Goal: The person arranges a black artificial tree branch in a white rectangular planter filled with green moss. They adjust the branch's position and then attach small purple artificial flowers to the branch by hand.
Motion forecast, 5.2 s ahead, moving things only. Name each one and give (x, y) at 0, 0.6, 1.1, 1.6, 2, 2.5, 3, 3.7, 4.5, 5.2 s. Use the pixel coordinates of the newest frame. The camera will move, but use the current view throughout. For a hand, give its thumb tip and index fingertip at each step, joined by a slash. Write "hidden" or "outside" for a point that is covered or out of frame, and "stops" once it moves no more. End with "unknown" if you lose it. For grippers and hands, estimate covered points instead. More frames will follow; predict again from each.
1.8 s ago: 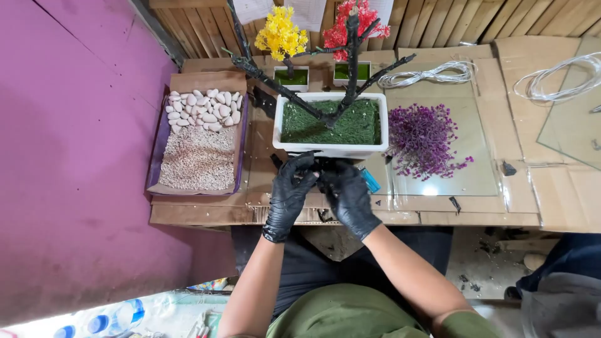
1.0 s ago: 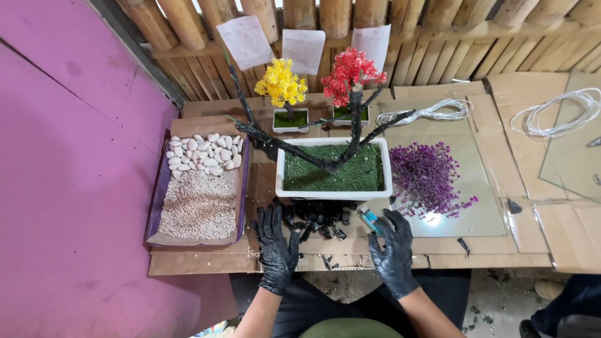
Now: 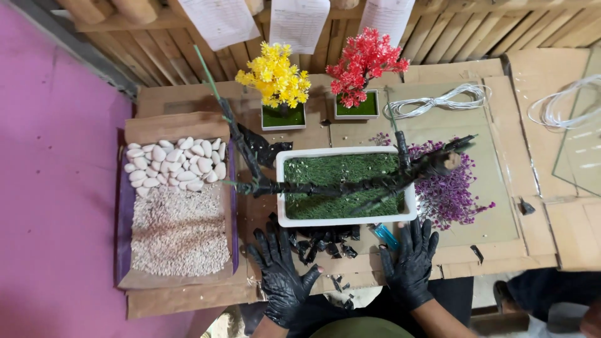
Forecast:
left hand: (324, 266)/(281, 227) (316, 257)/(281, 227) (322, 255)/(291, 227) (322, 258)/(291, 229) (312, 261)/(286, 230) (310, 263)/(284, 237) (309, 263)/(290, 241) (296, 275)/(290, 250) (321, 263)/(321, 252) (297, 280)/(297, 269)
right hand: (383, 248)/(403, 223) (385, 244)/(399, 222) (392, 253)/(399, 227) (393, 249)/(407, 224) (389, 247)/(402, 227) (391, 255)/(401, 235) (392, 257)/(410, 242) (352, 262)/(358, 261) (369, 258)/(370, 242) (378, 256)/(373, 254)

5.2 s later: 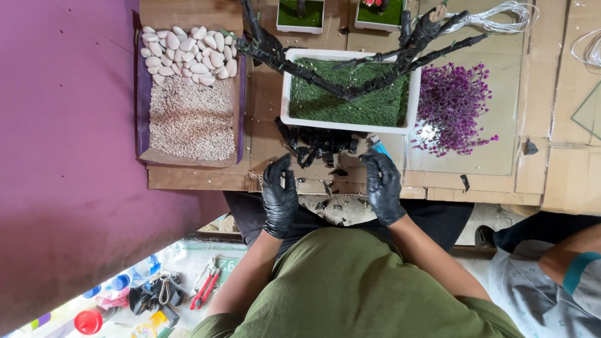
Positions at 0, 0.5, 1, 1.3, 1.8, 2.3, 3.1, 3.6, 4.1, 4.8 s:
black plastic strip: (284, 131) (284, 131) (283, 135) (294, 142) (328, 166) (336, 159) (351, 156) (358, 147) (348, 147) (347, 149)
left hand: (290, 167)/(290, 157) (282, 151)/(277, 143) (282, 128)/(276, 129) (289, 142)/(288, 140) (325, 164)/(319, 163) (332, 154)/(329, 157) (333, 157)/(329, 152) (345, 162)/(346, 153) (339, 154)/(335, 152) (348, 148)/(352, 152)
right hand: (366, 157)/(361, 156) (324, 172)/(321, 156) (339, 175)/(333, 165) (337, 173)/(331, 164) (343, 159)/(345, 153) (358, 158)/(359, 155) (395, 156)/(390, 153) (411, 152)/(403, 145) (414, 153)/(408, 146) (394, 157)/(374, 146)

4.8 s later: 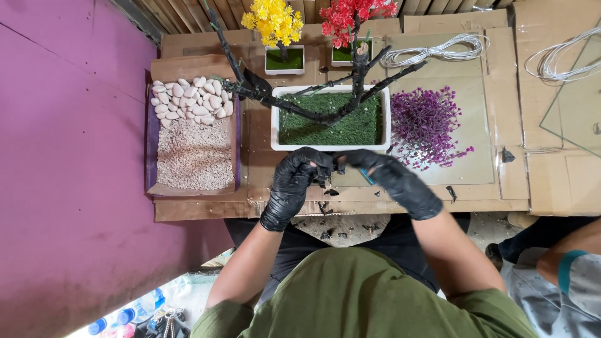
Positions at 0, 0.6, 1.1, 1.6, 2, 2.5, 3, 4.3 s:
black plastic strip: (329, 163) (312, 161) (325, 168) (327, 168) (360, 166) (357, 165) (353, 164) (359, 108)
left hand: (321, 157)/(326, 160) (299, 146)/(308, 144) (324, 156)/(323, 156) (323, 165)/(324, 162) (296, 154)/(294, 156) (290, 167)/(293, 154) (357, 169)/(355, 163) (336, 79)/(341, 61)
right hand: (361, 161)/(344, 154) (319, 177)/(323, 168) (326, 176)/(329, 169) (328, 176)/(329, 170) (369, 151)/(372, 154) (361, 161)/(362, 159) (350, 171)/(356, 162) (353, 99)/(353, 98)

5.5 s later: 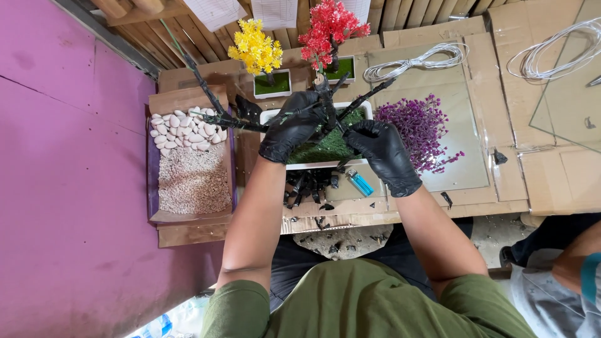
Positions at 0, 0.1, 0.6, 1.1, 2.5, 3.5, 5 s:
black plastic strip: (341, 130) (342, 130) (346, 130) (338, 123) (340, 99) (344, 113) (341, 146)
left hand: (325, 111)/(321, 93) (327, 113)/(323, 95) (331, 115)/(326, 99) (332, 114)/(326, 101) (306, 92)/(315, 82) (312, 93)/(326, 82) (330, 107)/(328, 107)
right hand: (343, 136)/(344, 133) (342, 137)/(344, 134) (356, 136)/(355, 129) (342, 125)/(347, 113) (337, 106)/(344, 93) (338, 126)/(333, 112) (340, 138)/(346, 131)

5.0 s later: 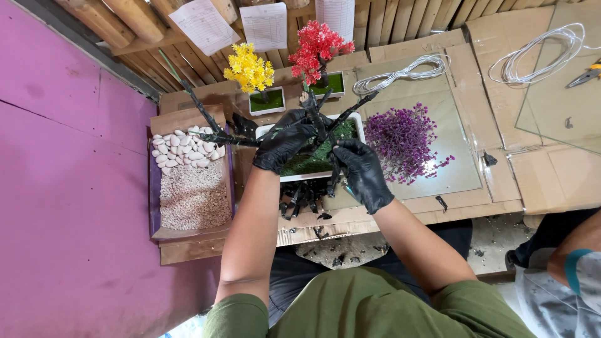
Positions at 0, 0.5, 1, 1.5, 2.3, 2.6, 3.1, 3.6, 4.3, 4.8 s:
black plastic strip: (333, 155) (329, 139) (329, 130) (331, 125) (324, 129) (329, 124) (323, 116) (325, 120) (331, 138) (327, 149)
left hand: (321, 119)/(320, 119) (313, 112)/(318, 114) (303, 108)/(315, 111) (297, 106)/(316, 106) (297, 112)/(318, 101) (299, 107)/(319, 105) (297, 102)/(320, 100) (294, 101)/(316, 101) (292, 106)/(303, 101) (308, 111)/(317, 116)
right hand: (332, 147)/(337, 140) (327, 138)/(330, 138) (328, 122)/(333, 119) (328, 115)/(329, 111) (354, 75)/(348, 78) (342, 84)/(340, 86) (319, 112)/(321, 98) (323, 119)/(325, 107) (335, 147)/(334, 139) (324, 154)/(332, 150)

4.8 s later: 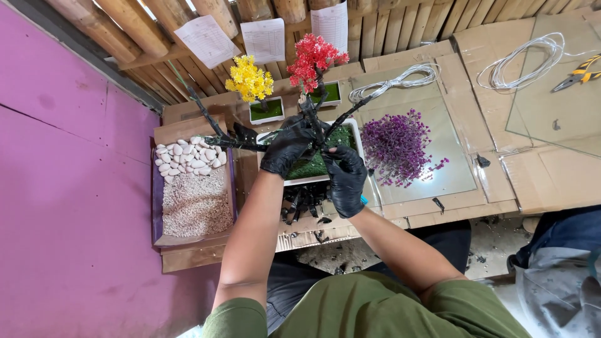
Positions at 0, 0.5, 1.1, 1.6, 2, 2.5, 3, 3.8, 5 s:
black plastic strip: (326, 150) (321, 149) (318, 157) (312, 144) (309, 134) (314, 113) (313, 111) (318, 124) (323, 143)
left hand: (307, 114)/(316, 119) (315, 138)/(312, 139) (328, 145)/(318, 151) (307, 142)/(306, 132) (297, 112)/(303, 118) (303, 105)/(308, 105) (303, 101)/(309, 98) (324, 135)/(319, 122) (321, 140)/(317, 144)
right hand: (323, 154)/(331, 150) (318, 153)/(327, 148) (313, 161)/(317, 162) (343, 164)/(337, 160) (364, 126)/(366, 114) (323, 115)/(322, 106) (316, 121)/(310, 102) (328, 113)/(331, 102) (325, 150)/(335, 150)

